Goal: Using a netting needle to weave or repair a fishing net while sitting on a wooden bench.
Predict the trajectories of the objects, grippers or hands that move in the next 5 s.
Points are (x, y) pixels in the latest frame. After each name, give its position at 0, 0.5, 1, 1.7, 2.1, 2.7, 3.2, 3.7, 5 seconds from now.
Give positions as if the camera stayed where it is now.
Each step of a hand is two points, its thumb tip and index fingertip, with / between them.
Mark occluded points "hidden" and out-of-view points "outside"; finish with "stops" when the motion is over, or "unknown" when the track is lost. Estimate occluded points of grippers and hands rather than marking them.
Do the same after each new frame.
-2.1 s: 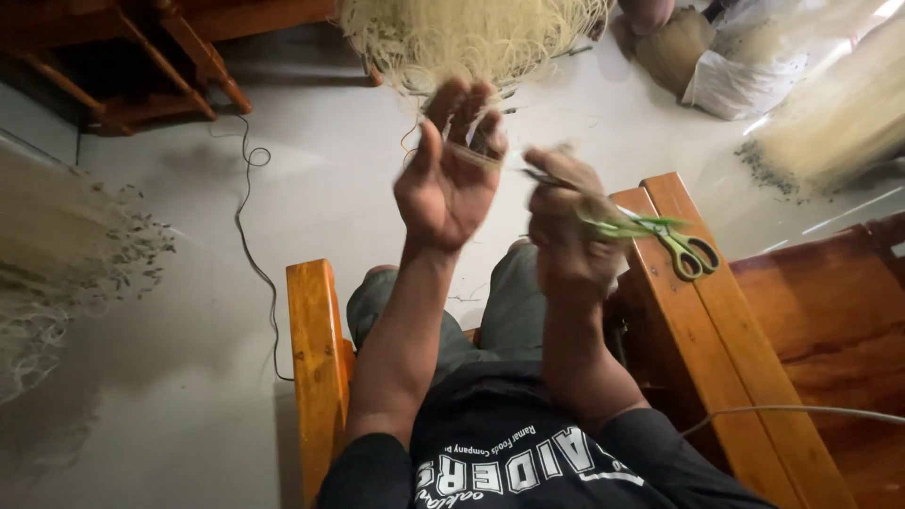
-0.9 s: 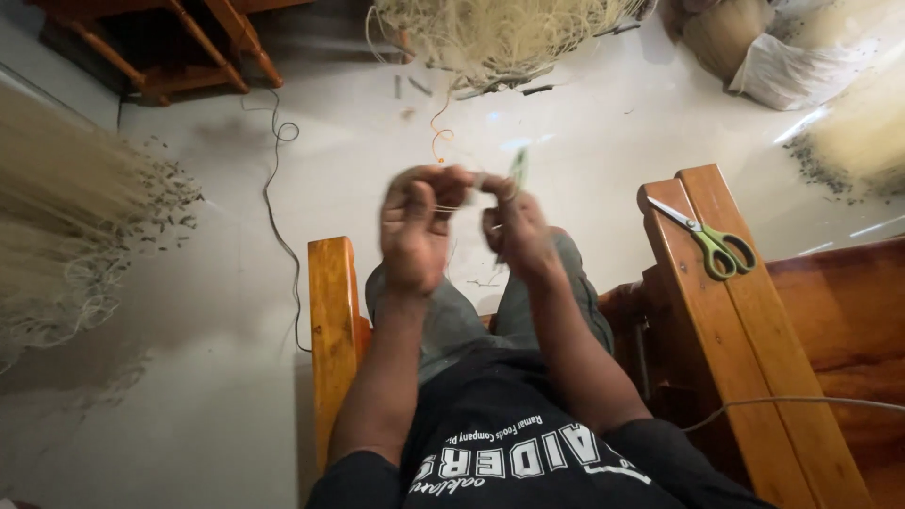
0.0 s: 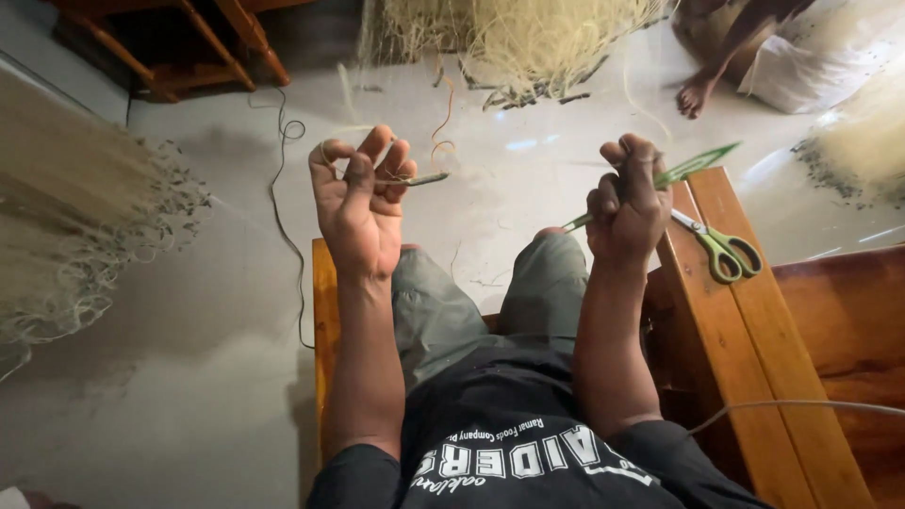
green netting needle: (662, 181) (612, 166) (545, 171) (584, 232) (640, 189) (585, 184) (569, 191) (576, 181) (489, 130)
nylon fishing net with weighted line: (516, 42) (520, 47) (517, 45) (525, 35) (534, 41) (523, 49) (516, 57) (505, 54) (499, 49)
left hand: (359, 158)/(343, 151) (363, 181)/(346, 178) (419, 157)/(417, 160) (401, 79)/(463, 76) (316, 77)/(300, 68) (229, 124)/(199, 106) (315, 147)/(266, 115) (277, 126)/(284, 136) outside
right hand: (648, 151)/(632, 143) (595, 138)/(588, 140) (492, 150)/(481, 141) (523, 225)/(512, 212) (598, 168)/(587, 161) (544, 169)/(538, 154) (523, 184)/(533, 171) (531, 164)/(538, 155) (494, 98)/(478, 53)

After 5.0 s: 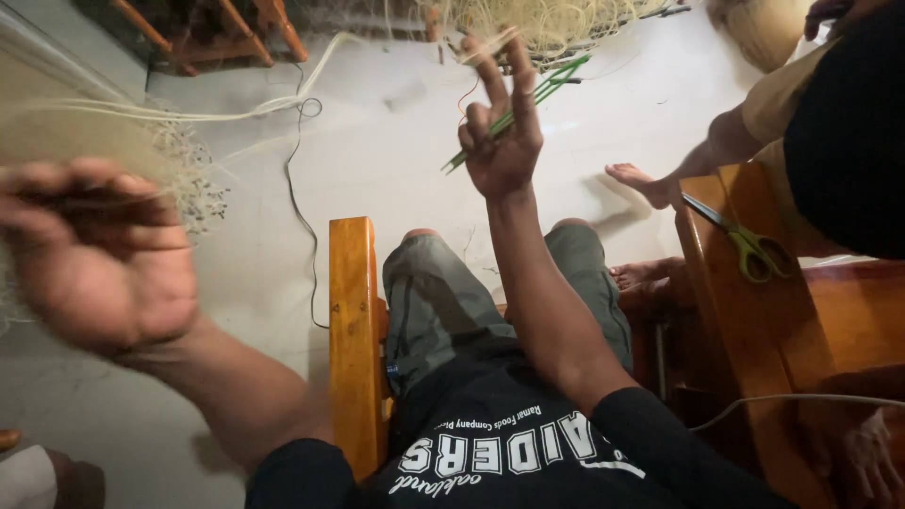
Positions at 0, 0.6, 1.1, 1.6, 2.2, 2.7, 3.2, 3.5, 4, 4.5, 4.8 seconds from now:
green netting needle: (518, 113) (558, 129) (659, 166) (747, 145) (733, 141) (726, 136) (611, 157) (506, 143) (556, 162) (546, 166) (539, 168)
nylon fishing net with weighted line: (537, 25) (532, 37) (538, 39) (560, 32) (581, 26) (593, 24) (584, 23) (574, 32) (543, 36) (534, 38) (541, 39)
left hand: (26, 216)/(26, 186) (3, 148)/(7, 136) (153, 129)/(157, 139) (310, 159)/(310, 156) (340, 131)/(338, 138) (328, 134)/(351, 155) (373, 158)/(380, 170) (391, 169)/(405, 182) (397, 153)/(374, 181) (383, 149)/(371, 170) (372, 138)/(364, 164)
right hand: (526, 78)/(511, 31) (534, 93)/(521, 89) (637, 138)/(631, 137) (734, 101)/(724, 114) (712, 98)/(711, 115) (705, 94)/(705, 110) (588, 140)/(567, 147) (501, 126)/(446, 139) (519, 137)/(507, 132) (509, 145)/(498, 142) (502, 147)/(490, 144)

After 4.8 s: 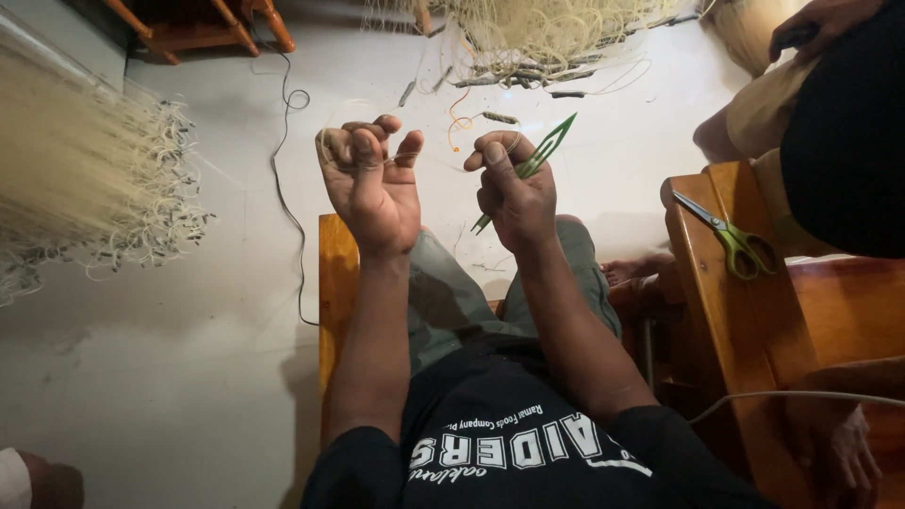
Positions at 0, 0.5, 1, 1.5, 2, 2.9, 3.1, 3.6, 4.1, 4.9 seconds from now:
green netting needle: (530, 167) (547, 156) (548, 158) (543, 168) (532, 163) (514, 172) (511, 172) (513, 171) (515, 172) (531, 162)
nylon fishing net with weighted line: (534, 35) (550, 35) (537, 35) (537, 33) (539, 37) (597, 40) (609, 40) (594, 38) (559, 38) (535, 38)
left hand: (361, 134)/(353, 161) (384, 141)/(375, 162) (419, 146)/(402, 146) (415, 149)/(427, 145) (400, 162)/(412, 154) (415, 169)/(415, 171) (407, 163)/(407, 164) (398, 161)/(399, 163) (395, 156)/(395, 157) (379, 156)/(383, 158)
right hand: (493, 145)/(481, 141) (508, 136)/(497, 132) (511, 139)/(493, 135) (489, 146)/(476, 131) (502, 141)/(488, 141) (455, 170)/(448, 160) (452, 169)/(447, 160) (466, 157)/(449, 150) (467, 160)/(451, 151) (475, 166)/(459, 147)

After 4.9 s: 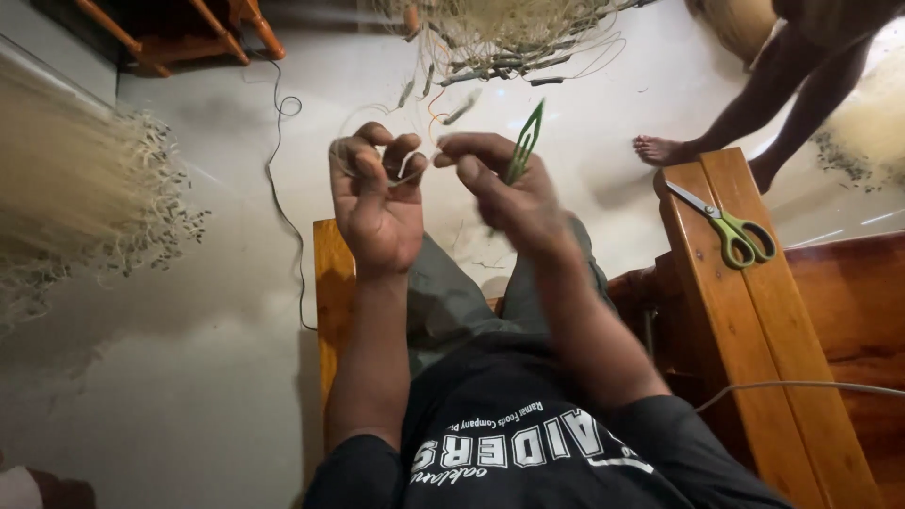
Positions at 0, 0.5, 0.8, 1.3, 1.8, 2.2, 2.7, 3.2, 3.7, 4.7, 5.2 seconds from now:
green netting needle: (519, 160) (773, 209) (750, 233) (749, 222) (674, 195) (531, 183) (528, 179) (524, 181) (531, 181) (522, 189) (523, 186)
green-handled scissors: (721, 222) (721, 222) (725, 223) (720, 221) (638, 180) (487, 146) (473, 143) (474, 145) (479, 145) stops
nylon fishing net with weighted line: (516, 35) (520, 15) (522, 9) (514, 9) (488, 8) (492, 9) (502, 14) (527, 18) (549, 15) (524, 16) (519, 23)
left hand: (367, 160)/(371, 161) (311, 162)/(328, 176) (255, 152)/(273, 154) (152, 143)/(157, 133) (283, 138)/(304, 140) (339, 157)/(350, 160) (356, 179)/(357, 179) (373, 190)/(370, 187) (379, 195)/(375, 196) (372, 194)/(367, 194) (375, 197)/(367, 198)
right hand: (463, 166)/(447, 147) (736, 228)/(749, 221) (731, 260)/(746, 254) (728, 249)/(749, 228) (637, 217)/(660, 175) (514, 161)/(517, 116) (511, 151)/(507, 113) (510, 149)/(503, 114) (518, 148)/(506, 114) (505, 166)/(504, 121) (509, 156)/(499, 121)

